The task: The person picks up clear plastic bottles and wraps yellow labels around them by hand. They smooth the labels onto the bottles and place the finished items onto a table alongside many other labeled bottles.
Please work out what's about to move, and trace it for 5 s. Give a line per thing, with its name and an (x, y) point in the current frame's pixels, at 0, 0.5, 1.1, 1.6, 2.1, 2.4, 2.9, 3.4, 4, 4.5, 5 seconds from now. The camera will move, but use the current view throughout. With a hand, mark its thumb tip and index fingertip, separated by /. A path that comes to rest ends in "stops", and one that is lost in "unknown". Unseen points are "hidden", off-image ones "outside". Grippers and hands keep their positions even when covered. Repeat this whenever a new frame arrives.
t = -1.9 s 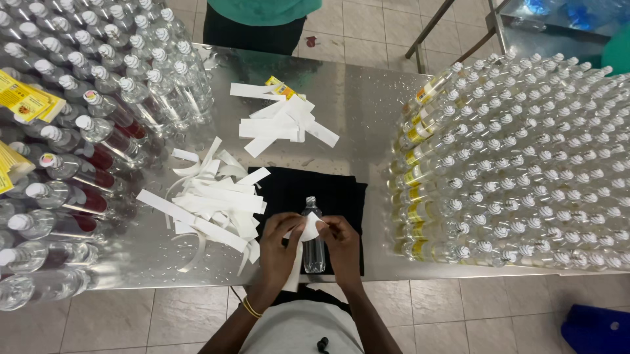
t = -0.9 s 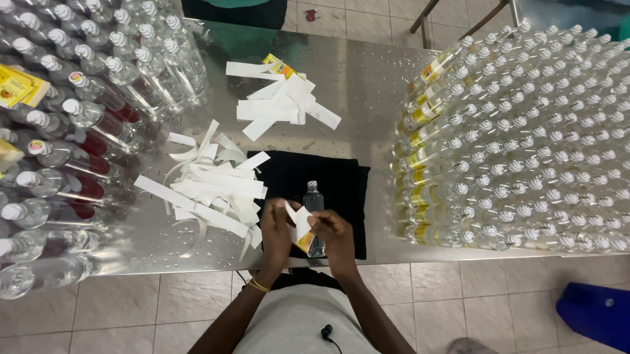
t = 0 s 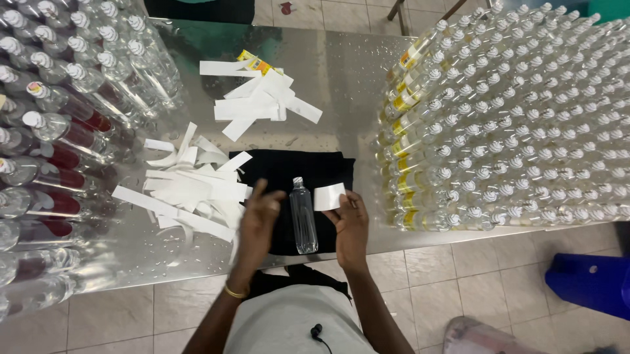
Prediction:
clear plastic bottle: (303, 217) (303, 217) (303, 217) (303, 217) (303, 217) (305, 212) (287, 212) (326, 211) (352, 211) (407, 169) hidden
yellow label: (330, 197) (289, 204) (303, 233) (302, 234) (301, 236) (306, 232) (311, 225) (310, 220) (332, 222) (390, 176) hidden
left hand: (273, 206)/(261, 182) (285, 209)/(277, 199) (291, 234)/(287, 236) (290, 234)/(286, 238) (291, 234)/(286, 238) (298, 230)/(293, 234) (298, 208)/(287, 204) (327, 229)/(307, 182) (340, 233)/(336, 209) (274, 226)/(268, 202) outside
right hand: (345, 199)/(344, 196) (313, 228)/(307, 227) (320, 231)/(320, 234) (320, 232)/(319, 234) (317, 234)/(317, 235) (305, 237)/(319, 228) (301, 241)/(315, 219) (312, 216)/(343, 182) (348, 219)/(370, 187) (400, 167)/(422, 152) (136, 165)/(119, 124)

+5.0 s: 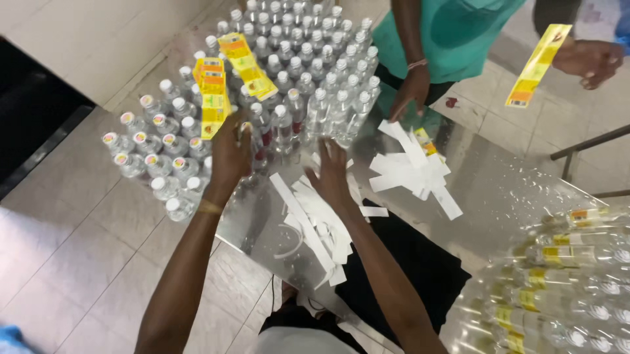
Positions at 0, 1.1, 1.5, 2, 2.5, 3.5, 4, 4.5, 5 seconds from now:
clear plastic bottle: hidden (417, 293) outside stops
yellow label: hidden (373, 195) (422, 257) (420, 278) (402, 271) (395, 304) (454, 297) (396, 271) (393, 303)
white backing strip: hidden hidden hidden hidden hidden (389, 276) (330, 212) hidden hidden
left hand: (247, 126)/(245, 111) (349, 173)/(350, 165) (407, 247)/(411, 239) (402, 269)/(407, 265) (404, 253)/(411, 244) (384, 266)/(396, 268) (345, 216)/(321, 197) (378, 270)/(376, 260) (375, 298)/(370, 296)
right hand: (305, 169)/(318, 138) (400, 259)/(415, 254) (412, 259)/(432, 246) (434, 279)/(433, 272) (440, 294)/(440, 281) (411, 292)/(407, 283) (470, 310)/(466, 306) (408, 304)/(395, 291) (413, 312)/(409, 310)

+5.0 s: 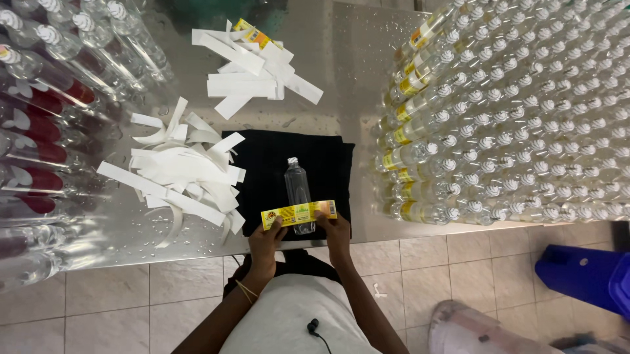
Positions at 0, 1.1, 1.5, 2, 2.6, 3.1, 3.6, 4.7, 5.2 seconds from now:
clear plastic bottle: (299, 196) (292, 197) (275, 206) (291, 203) (351, 210) (403, 186) (391, 178) hidden hidden
yellow label: (298, 213) (305, 216) (304, 215) (307, 226) (326, 217) (383, 190) hidden hidden hidden
clear plastic bottle: hidden hidden hidden hidden hidden hidden hidden outside (89, 225)
left hand: (281, 219)/(280, 219) (280, 214)/(273, 212) (286, 194)/(275, 191) (307, 195)/(292, 189) (331, 227)/(322, 195) (312, 193)/(297, 157) outside outside outside
right hand: (313, 211)/(315, 210) (299, 222)/(322, 207) (291, 226)/(308, 199) (314, 207)/(297, 212) (347, 214)/(366, 186) (390, 186)/(419, 172) (363, 164)/(400, 141) (33, 252)/outside (102, 240)/(116, 191)

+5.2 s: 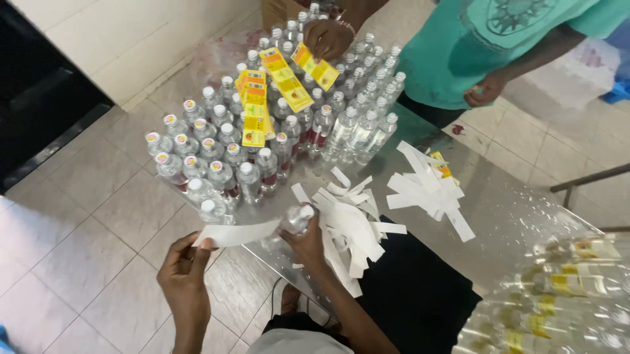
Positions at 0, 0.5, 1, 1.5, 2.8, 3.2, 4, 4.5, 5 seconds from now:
clear plastic bottle: (297, 220) (410, 304) (420, 302) stops
yellow label: (238, 233) (388, 292) (420, 291) (423, 311) (423, 320) (418, 306) (440, 308) (412, 305) (409, 319)
white backing strip: hidden hidden hidden hidden hidden (411, 292) (373, 226) hidden hidden
left hand: (208, 243)/(201, 233) (369, 265)/(367, 253) (408, 281)/(408, 277) (412, 293)/(410, 289) (422, 323)/(425, 300) (390, 268)/(396, 271) (436, 332)/(429, 289) (402, 291)/(397, 286) (395, 305)/(392, 301)
right hand: (276, 231)/(303, 205) (413, 284)/(431, 283) (411, 293)/(422, 277) (431, 301)/(429, 295) (432, 305)/(424, 305) (443, 311)/(432, 302) (457, 318)/(452, 307) (427, 321)/(424, 314) (422, 325)/(415, 325)

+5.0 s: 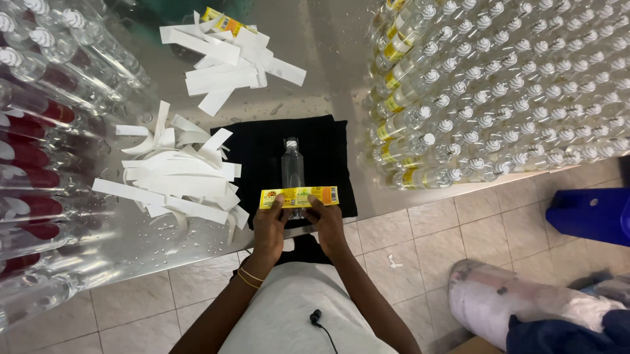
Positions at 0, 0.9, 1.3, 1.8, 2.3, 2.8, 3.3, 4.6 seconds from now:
clear plastic bottle: (292, 180) (292, 180) (292, 180) (288, 183) (304, 183) (363, 192) (386, 191) hidden
yellow label: (299, 197) (292, 200) (295, 201) (304, 205) (312, 212) (334, 193) (365, 193) hidden
left hand: (281, 198)/(280, 194) (275, 198)/(269, 200) (281, 197)/(275, 201) (288, 181)/(275, 171) (313, 181)/(299, 161) (340, 220)/(321, 185) (351, 218)/(339, 175) outside
right hand: (308, 195)/(308, 196) (305, 194)/(307, 200) (305, 195)/(308, 199) (295, 226)/(328, 187) (319, 193)/(309, 176) (357, 193)/(377, 182) (379, 191)/(402, 188) (51, 304)/(42, 268)

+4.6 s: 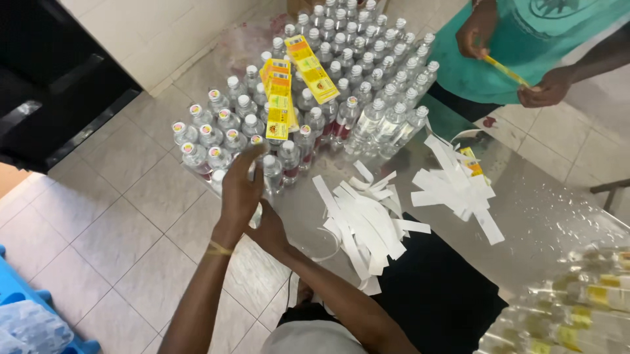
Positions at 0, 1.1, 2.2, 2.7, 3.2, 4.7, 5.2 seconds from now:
clear plastic bottle: (254, 212) (425, 304) (438, 311) stops
yellow label: hidden (411, 162) (466, 304) (444, 324) (443, 315) (433, 301) (422, 322)
left hand: (260, 163)/(264, 147) (390, 155)/(392, 140) (432, 269)/(430, 261) (460, 306)/(461, 294) (447, 331)/(448, 299) (414, 297)/(408, 285) (402, 313)/(394, 310)
right hand: (241, 223)/(255, 198) (414, 289)/(437, 296) (496, 347)/(487, 344) (470, 325)/(464, 321) (448, 315)/(439, 306) (460, 322)/(446, 316) (444, 333)/(437, 340)

